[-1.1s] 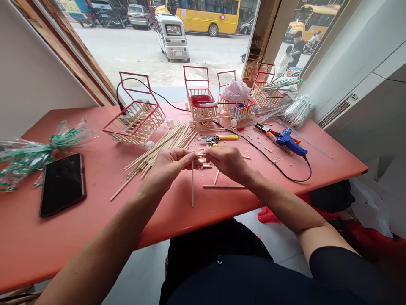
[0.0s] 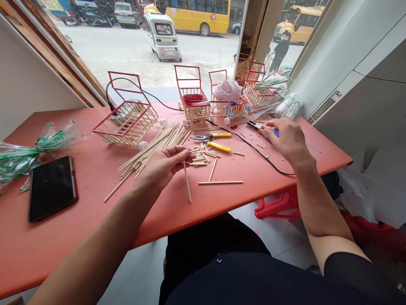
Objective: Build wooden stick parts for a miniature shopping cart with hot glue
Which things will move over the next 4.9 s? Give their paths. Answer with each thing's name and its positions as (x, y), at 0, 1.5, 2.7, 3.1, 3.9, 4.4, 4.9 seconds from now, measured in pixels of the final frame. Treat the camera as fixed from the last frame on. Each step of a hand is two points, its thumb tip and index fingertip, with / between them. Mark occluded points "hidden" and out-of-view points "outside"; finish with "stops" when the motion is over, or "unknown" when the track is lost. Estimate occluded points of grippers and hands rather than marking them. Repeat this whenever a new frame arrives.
blue hot glue gun: (273, 132) (298, 128) (217, 124) (216, 127) stops
wooden stick with short crosspiece: (187, 180) (182, 180) (186, 169) stops
left hand: (196, 151)/(189, 150) (195, 154)/(187, 154) (185, 142)/(178, 143) (187, 142)/(180, 144) stops
right hand: (263, 130)/(263, 126) (295, 134)/(301, 126) (220, 138)/(228, 149) (218, 140)/(229, 151) stops

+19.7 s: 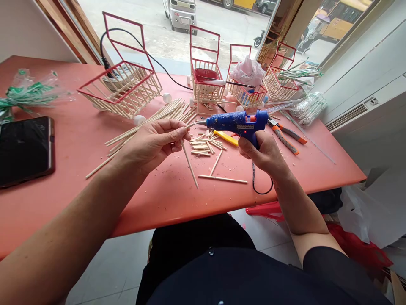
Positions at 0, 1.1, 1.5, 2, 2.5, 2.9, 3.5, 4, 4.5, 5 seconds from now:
wooden stick with short crosspiece: (189, 164) (189, 164) (189, 164) (189, 164) (189, 165) (189, 165) (189, 165) (190, 164) (190, 164) (179, 169)

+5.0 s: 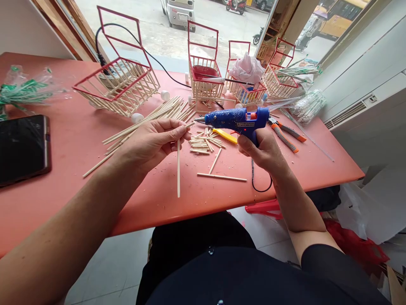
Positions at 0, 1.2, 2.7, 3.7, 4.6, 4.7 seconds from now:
blue hot glue gun: (240, 120) (241, 126) (295, 137) stops
wooden stick with short crosspiece: (178, 167) (184, 156) (185, 160) (195, 167) stops
plain wooden stick: (222, 177) (222, 177) (215, 177) (222, 149) stops
left hand: (195, 127)/(184, 131) (190, 122)/(179, 122) (190, 127)/(181, 124) (200, 135)/(190, 136) stops
right hand: (235, 136)/(246, 147) (248, 140)/(242, 121) (222, 172)/(220, 176) (211, 143)/(216, 149) stops

